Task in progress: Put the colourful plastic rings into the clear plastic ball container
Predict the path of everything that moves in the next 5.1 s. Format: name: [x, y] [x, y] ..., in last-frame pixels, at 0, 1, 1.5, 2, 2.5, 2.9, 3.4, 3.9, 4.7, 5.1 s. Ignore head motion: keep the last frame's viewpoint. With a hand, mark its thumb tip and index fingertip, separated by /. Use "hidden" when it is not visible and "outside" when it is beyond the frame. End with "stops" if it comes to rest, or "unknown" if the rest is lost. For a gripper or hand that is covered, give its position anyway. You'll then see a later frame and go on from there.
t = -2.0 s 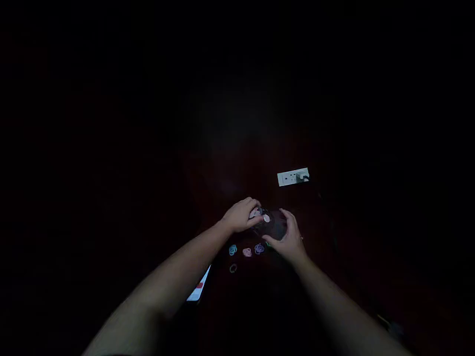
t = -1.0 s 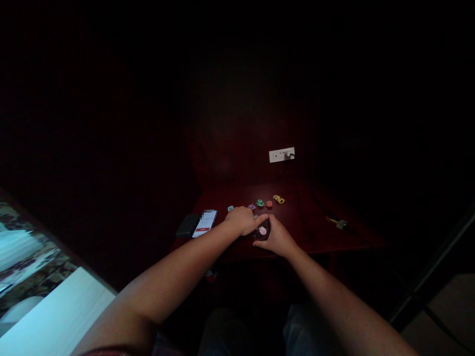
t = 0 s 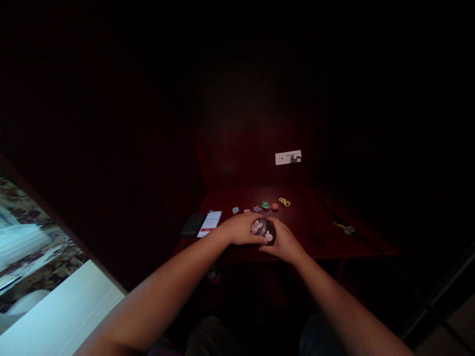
round clear lid with white cross: [258, 227] [258, 229] [246, 220] [239, 237] stops
bunch of light blue rings: [235, 210] [235, 210] [235, 210] [235, 210] [235, 210] [235, 210] [238, 211] [240, 207] [245, 201] [267, 211]
left hand: [264, 241]/[262, 221] [264, 240]/[263, 220] [252, 229]/[250, 215] [247, 248]/[239, 228] [246, 245]/[242, 225] [233, 211]/[234, 203] [235, 215]/[243, 209] [232, 214]/[236, 214] [248, 199]/[250, 198] [270, 214]/[271, 213]
right hand: [261, 248]/[265, 220] [262, 249]/[264, 220] [261, 250]/[264, 220] [263, 241]/[270, 219] stops

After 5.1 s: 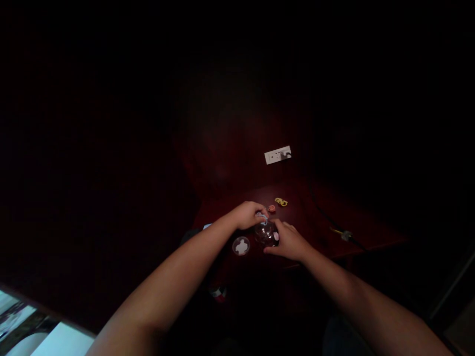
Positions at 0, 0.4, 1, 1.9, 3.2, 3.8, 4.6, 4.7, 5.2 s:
bunch of light blue rings: [263, 217] [265, 226] [261, 224] [262, 232] [264, 243] stops
bunch of pink rings: [244, 219] [244, 219] [244, 219] [244, 219] [244, 219] [244, 219] [245, 217] [244, 218] [235, 209]
left hand: [267, 220]/[268, 218] [264, 224]/[268, 222] [263, 222]/[264, 220] [263, 225]/[262, 220] [263, 228]/[267, 222] [235, 214]/[234, 213] [244, 222]/[245, 220] [243, 223]/[245, 221] [237, 211]/[238, 211]

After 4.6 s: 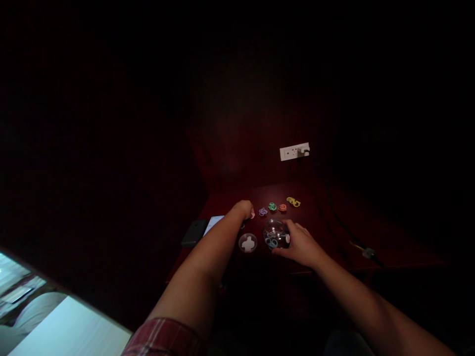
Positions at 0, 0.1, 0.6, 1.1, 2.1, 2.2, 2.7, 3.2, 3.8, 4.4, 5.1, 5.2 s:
bunch of pink rings: [252, 214] [252, 215] [244, 205] [247, 202] [272, 221] [271, 221] [272, 221] [270, 219] [261, 220] [262, 230] [276, 223] [275, 221]
left hand: [251, 218]/[253, 217] [250, 219]/[252, 218] [246, 206]/[247, 206] [249, 204]/[251, 202] [273, 225]/[273, 220] [272, 225]/[273, 220] [273, 223]/[275, 218] [271, 223]/[275, 218] [263, 224]/[266, 219] [260, 238]/[263, 234] [278, 226]/[280, 219] [277, 226]/[281, 218]

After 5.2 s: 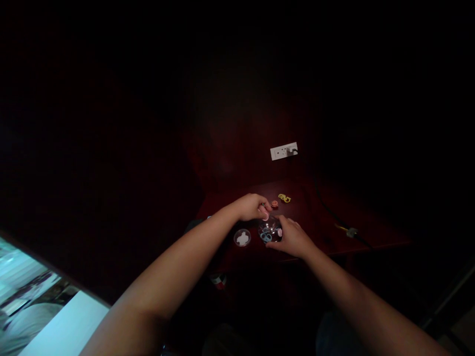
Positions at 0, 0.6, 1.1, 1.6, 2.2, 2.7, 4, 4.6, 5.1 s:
bunch of pink rings: [266, 216] [265, 213] [266, 216] [267, 215] [265, 214] [267, 216] [268, 233] stops
left hand: [268, 220]/[271, 213] [267, 216]/[269, 209] [268, 220]/[270, 213] [269, 217]/[270, 211] [266, 213]/[269, 209] [269, 214]/[267, 212] [267, 222]/[271, 216] [257, 211]/[261, 209] [235, 204]/[237, 201]

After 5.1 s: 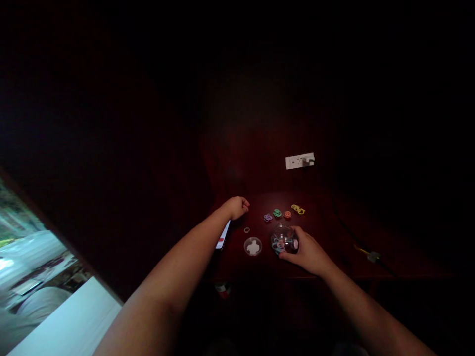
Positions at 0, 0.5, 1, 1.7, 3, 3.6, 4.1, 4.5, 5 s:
bunch of purple rings: [268, 218] [269, 217] [268, 218] [265, 200] [278, 226] [281, 245] stops
left hand: [246, 210]/[248, 207] [269, 222]/[275, 217] [267, 220]/[269, 222] [264, 201]/[267, 199] [278, 230]/[286, 229] [281, 235]/[288, 228] [275, 217]/[277, 216] [275, 216]/[275, 208] [278, 215]/[278, 214]

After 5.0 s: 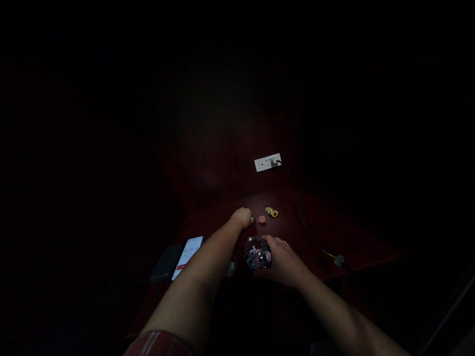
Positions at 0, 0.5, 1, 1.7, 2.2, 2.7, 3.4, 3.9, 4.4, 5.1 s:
bunch of green rings: [252, 220] [243, 219] [251, 232] [255, 241] [256, 242] [256, 242] [258, 256] stops
bunch of orange rings: [262, 220] [262, 220] [262, 220] [262, 220] [262, 220] [262, 220] [262, 220] [262, 220] [255, 217] [246, 213]
left hand: [254, 222]/[254, 220] [246, 223]/[247, 220] [255, 239]/[258, 235] [257, 239]/[263, 237] [258, 243]/[259, 237] [257, 246]/[258, 238] [260, 249]/[256, 242] [259, 230]/[258, 231] unknown

